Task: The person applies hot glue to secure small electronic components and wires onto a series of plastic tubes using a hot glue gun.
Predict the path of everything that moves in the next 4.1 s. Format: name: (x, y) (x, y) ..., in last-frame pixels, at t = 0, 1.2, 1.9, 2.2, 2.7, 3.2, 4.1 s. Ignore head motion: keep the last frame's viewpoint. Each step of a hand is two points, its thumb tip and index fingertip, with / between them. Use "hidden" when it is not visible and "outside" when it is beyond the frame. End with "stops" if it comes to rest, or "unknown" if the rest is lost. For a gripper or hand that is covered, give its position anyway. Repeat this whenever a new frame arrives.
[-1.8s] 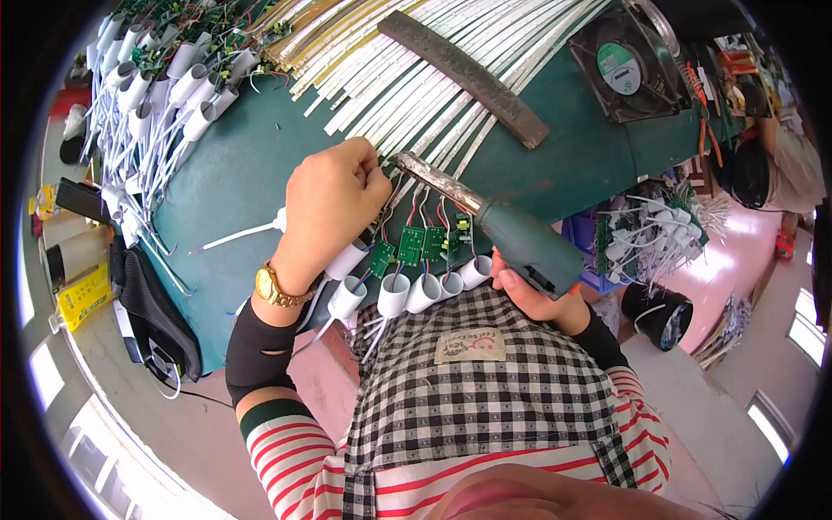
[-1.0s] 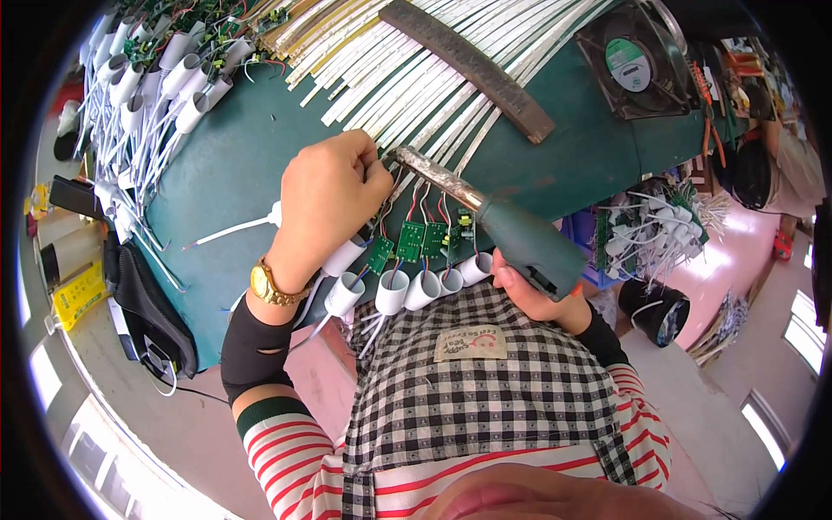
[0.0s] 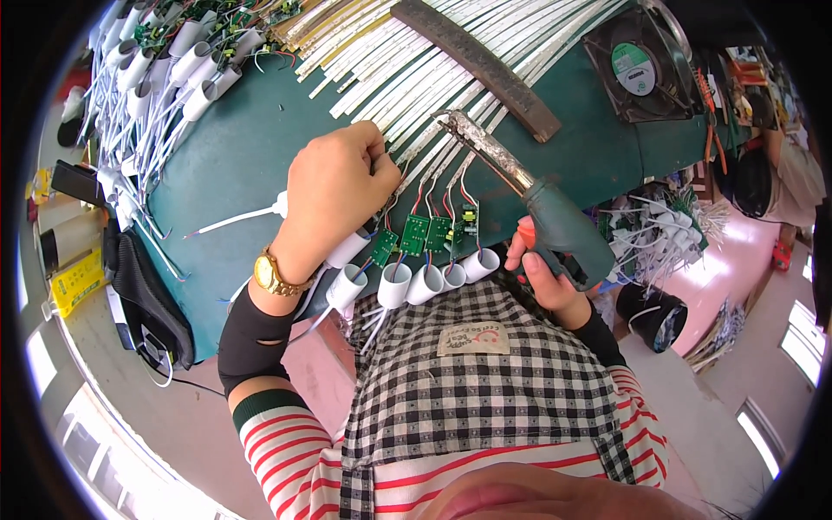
green soldering gun: (549, 211) (526, 224) (548, 215) (570, 171) (460, 62) (452, 65) hidden
right hand: (519, 259)/(519, 224) (506, 261)/(498, 229) (520, 262)/(513, 220) (547, 226)/(528, 195) (448, 88)/(419, 87) (434, 97)/(414, 100) unknown

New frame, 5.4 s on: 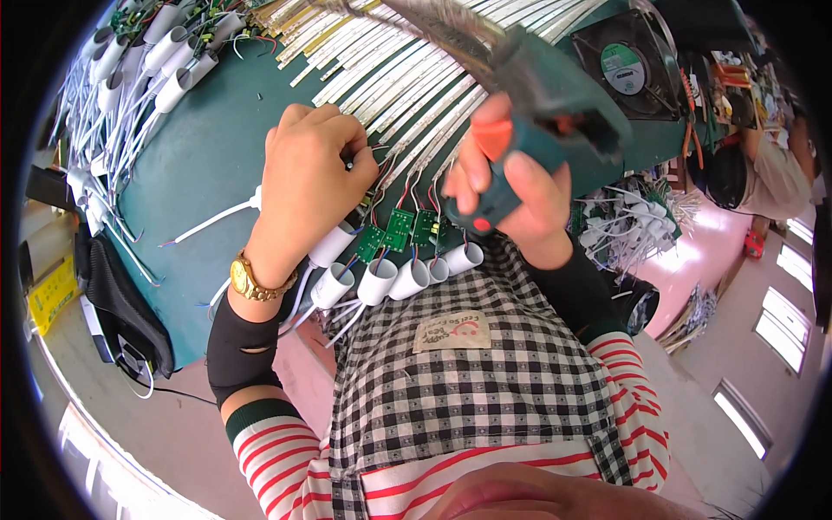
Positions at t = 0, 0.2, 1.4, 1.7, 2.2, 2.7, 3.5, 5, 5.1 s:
green soldering gun: (536, 94) (536, 206) (535, 219) (525, 216) (514, 214) (514, 211) (510, 210) (507, 221) (511, 222)
left hand: (357, 153)/(355, 153) (356, 152)/(354, 152) (359, 150)/(355, 155) (358, 149)/(354, 154) (358, 146)/(359, 141) (350, 166)/(340, 155) (372, 153)/(370, 144) (368, 149)/(365, 147) (367, 150)/(364, 149)
right hand: (517, 159)/(471, 108) (497, 261)/(493, 211) (506, 269)/(499, 225) (501, 262)/(496, 225) (500, 250)/(493, 220) (498, 257)/(495, 233) (497, 255)/(492, 233) (490, 261)/(487, 246) (490, 263)/(487, 246)

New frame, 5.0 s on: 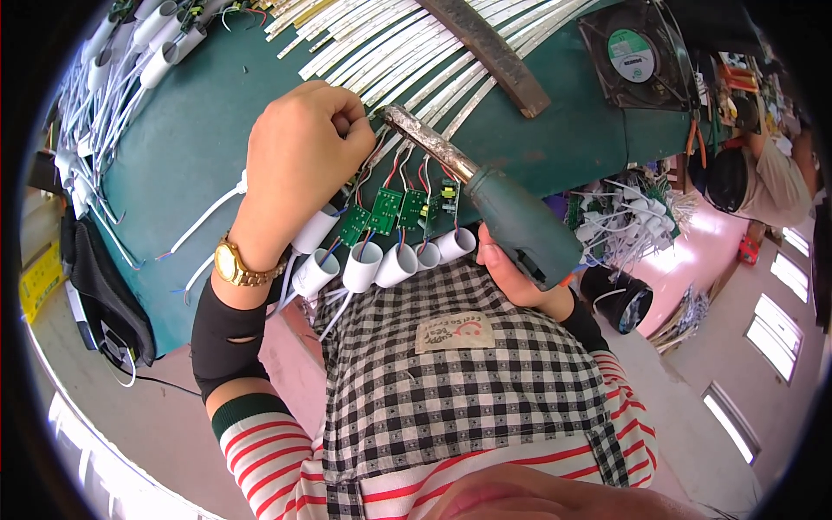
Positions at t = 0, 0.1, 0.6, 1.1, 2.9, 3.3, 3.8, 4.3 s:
green soldering gun: (502, 205) (506, 208) (534, 214) (554, 202) (572, 209) (557, 205) (531, 210) (516, 211)
white end cap with circuit board and cable: hidden hidden hidden hidden hidden (92, 91) (235, 220) (279, 192)
left hand: (355, 125)/(352, 123) (354, 126)/(351, 124) (355, 126)/(355, 124) (353, 124)/(353, 122) outside unknown
right hand: (483, 248)/(479, 232) (482, 250)/(480, 232) (497, 251)/(499, 208) (516, 246)/(514, 202) (536, 243)/(538, 207) (518, 243)/(524, 208) (500, 247)/(497, 205) (494, 255)/(489, 216)

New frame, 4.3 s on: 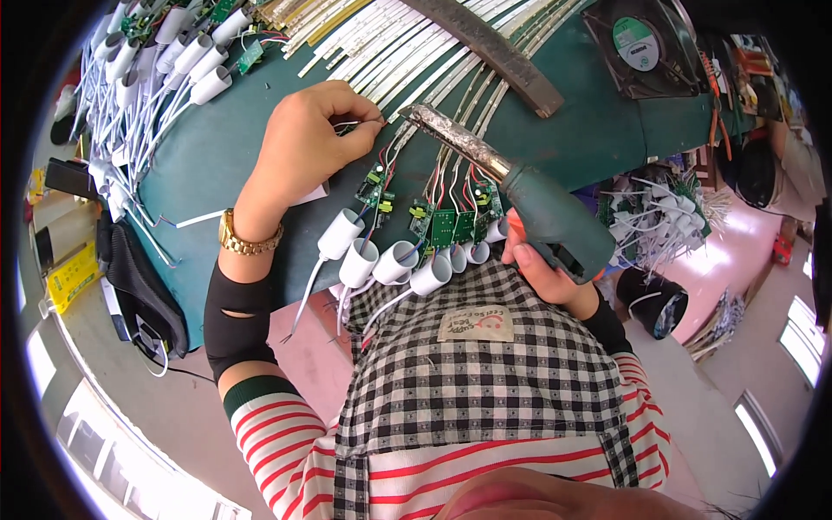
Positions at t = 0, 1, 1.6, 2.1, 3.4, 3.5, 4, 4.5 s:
green soldering gun: (537, 205) (561, 198) (544, 202) (552, 202) (568, 197) (566, 198) (570, 195) (572, 194)
white end cap with circuit board and cable: (309, 192) (315, 194) (316, 194) hidden (315, 195) (316, 194) (314, 196) (295, 205)
right hand: (517, 249)/(510, 211) (525, 251)/(516, 208) (518, 248)/(507, 215) (519, 249)/(511, 212) (535, 252)/(529, 206) (532, 256)/(526, 208) (536, 249)/(533, 202) (540, 236)/(537, 192)

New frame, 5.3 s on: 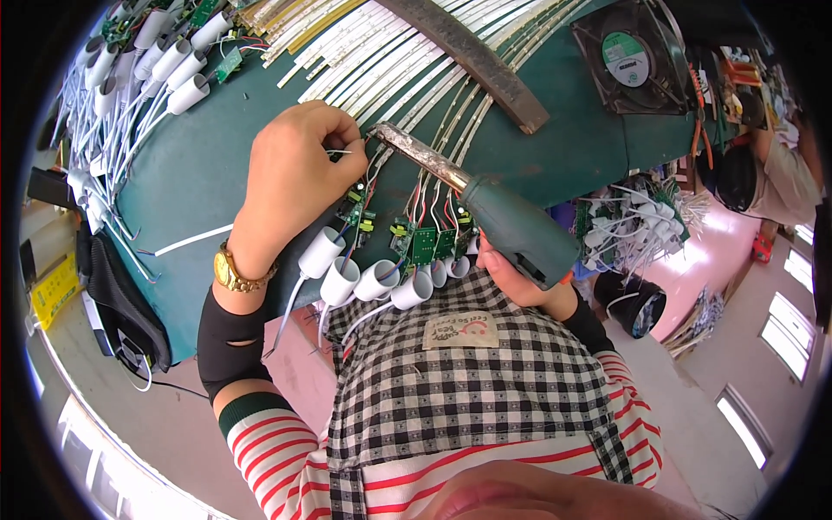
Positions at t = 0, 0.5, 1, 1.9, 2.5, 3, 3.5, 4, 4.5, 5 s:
green soldering gun: (502, 214) (503, 215) (532, 208) (519, 194) (502, 203) (505, 203) (499, 215) (505, 212) (529, 215) (531, 215)
white end cap with circuit board and cable: (279, 217) (280, 218) (280, 216) (275, 222) (303, 217) (309, 224) (314, 217) (317, 218) stops
right hand: (484, 254)/(480, 241) (486, 254)/(481, 241) (496, 253)/(495, 246) (499, 238)/(495, 204) (485, 242)/(485, 219) (483, 245)/(482, 219) (477, 259)/(475, 242) (484, 251)/(481, 240) (489, 255)/(486, 240) (493, 258)/(489, 212)

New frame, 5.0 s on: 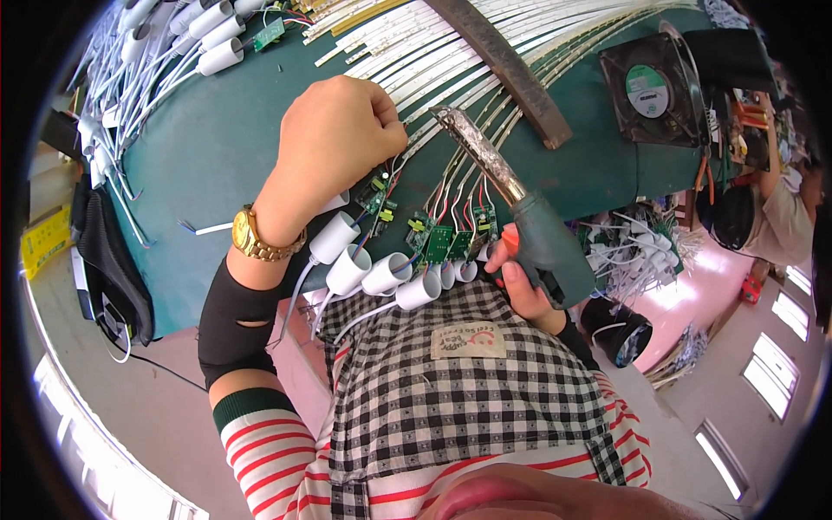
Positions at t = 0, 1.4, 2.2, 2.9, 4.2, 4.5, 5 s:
green soldering gun: (541, 229) (559, 241) (574, 238) (525, 210) (533, 215) (525, 215) (523, 218)
white end cap with circuit board and cable: (333, 200) (320, 202) (358, 232) stops
white end cap with circuit board and cable: (220, 56) (220, 56) (225, 57) (300, 205) (319, 225) (316, 227) (312, 223)
left hand: (388, 131)/(381, 130) (385, 123)/(374, 124) (281, 31)/(283, 23) (348, 134)/(347, 124) (361, 139)/(358, 136) (362, 142)/(360, 143) (355, 134)/(354, 131)
right hand: (499, 267)/(501, 222) (516, 268)/(524, 237) (534, 265)/(543, 229) (496, 255)/(495, 213) (507, 261)/(501, 213) (502, 262)/(496, 222) (497, 265)/(495, 224)

